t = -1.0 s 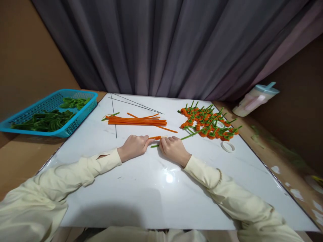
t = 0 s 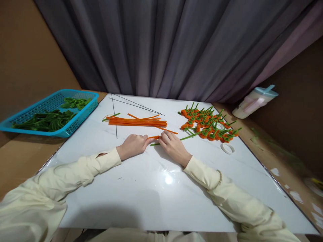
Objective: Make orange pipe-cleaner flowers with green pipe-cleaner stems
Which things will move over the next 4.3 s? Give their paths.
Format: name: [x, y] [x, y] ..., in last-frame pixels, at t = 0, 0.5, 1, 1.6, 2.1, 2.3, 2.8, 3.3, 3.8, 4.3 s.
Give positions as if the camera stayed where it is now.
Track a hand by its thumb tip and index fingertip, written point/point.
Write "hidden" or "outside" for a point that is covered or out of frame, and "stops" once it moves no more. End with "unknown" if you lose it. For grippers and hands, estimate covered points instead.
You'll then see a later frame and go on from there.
wooden stick wrapped with orange pipe cleaner: [152, 138] [153, 140] [154, 143] [155, 143] [152, 139] [158, 137] [161, 135] [160, 134] [160, 132] [159, 135]
white tape roll: [228, 149] [228, 149] [228, 149] [228, 149] [228, 149] [228, 149] [225, 148] [203, 138] [175, 125] [172, 127]
left hand: [151, 140]/[144, 142] [153, 142]/[145, 143] [154, 145]/[144, 145] [157, 148]/[145, 145] [163, 130]/[157, 147] [169, 132]/[164, 141] [168, 132]/[162, 136] [167, 127]/[159, 136] [166, 127]/[158, 135] [166, 131]/[158, 136]
right hand: [160, 140]/[160, 140] [161, 142]/[157, 139] [160, 140]/[159, 145] [161, 141]/[163, 137] [165, 135]/[167, 128] [172, 132]/[171, 124] [222, 149]/[220, 146] unknown

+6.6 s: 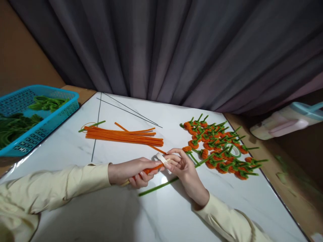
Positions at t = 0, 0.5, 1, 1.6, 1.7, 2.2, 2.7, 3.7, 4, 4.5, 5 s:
left hand: [164, 159]/[151, 172] [161, 157]/[149, 170] [161, 160]/[143, 170] [163, 162]/[146, 173] [162, 161]/[147, 174] [161, 158]/[159, 166] [161, 159]/[158, 168] [158, 158]/[156, 166] [158, 158]/[157, 165] [159, 157]/[155, 165] [158, 156]/[158, 163]
right hand: [166, 164]/[170, 155] [166, 160]/[164, 154] [163, 163]/[163, 152] [161, 163]/[164, 154] [162, 163]/[165, 154] [167, 158]/[166, 152] [164, 161]/[164, 161] [163, 163]/[163, 157] stops

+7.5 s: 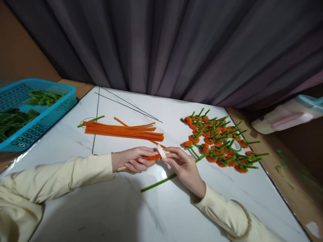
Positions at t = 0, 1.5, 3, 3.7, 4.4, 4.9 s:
wooden stick wrapped with orange pipe cleaner: [149, 158] [167, 156] [171, 155] [166, 153] [162, 158] [165, 154]
white tape roll: [163, 154] [185, 154] [192, 159] [188, 169] [180, 171] [210, 166]
left hand: [157, 153]/[155, 157] [154, 154]/[151, 160] [156, 147]/[151, 152] [153, 144]/[148, 148] stops
right hand: [164, 159]/[163, 151] [189, 160]/[189, 157] [188, 164]/[189, 150] [186, 167]/[183, 160] [176, 176]/[176, 163] [205, 169]/[201, 159]

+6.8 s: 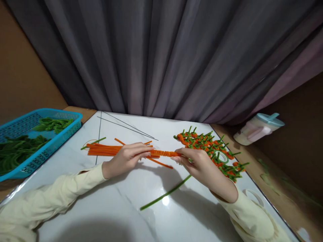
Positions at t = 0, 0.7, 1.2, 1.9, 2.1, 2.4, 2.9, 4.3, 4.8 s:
wooden stick wrapped with orange pipe cleaner: [164, 153] [159, 166] [157, 174] [156, 169] [156, 168] [156, 169] [156, 170] [154, 174] hidden
left hand: [148, 153]/[156, 149] [154, 166]/[155, 175] [159, 171]/[159, 169] [141, 168]/[142, 174] [140, 167]/[143, 173] [139, 170]/[147, 174] [143, 172]/[149, 177] [147, 179]/[150, 178] [141, 191]/[155, 186]
right hand: [173, 155]/[175, 161] [166, 168]/[163, 170] [168, 178]/[156, 174] [155, 173]/[164, 172] [157, 172]/[163, 172] [164, 171]/[158, 173] [158, 173]/[153, 167] [157, 178]/[149, 175] [154, 181]/[150, 182]

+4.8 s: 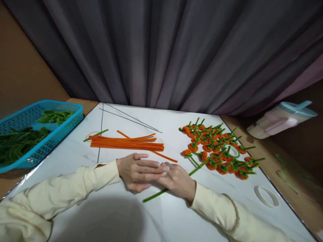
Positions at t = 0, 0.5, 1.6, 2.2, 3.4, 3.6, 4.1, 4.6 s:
left hand: [144, 185]/[159, 180] [149, 180]/[166, 177] [155, 170]/[167, 166] [152, 158]/[165, 149] [146, 163]/[141, 170] [145, 163]/[142, 170] [147, 162]/[143, 170] [148, 162]/[144, 170]
right hand: [157, 175]/[154, 176] [156, 176]/[153, 175] [160, 173]/[158, 176] [161, 171]/[155, 169] stops

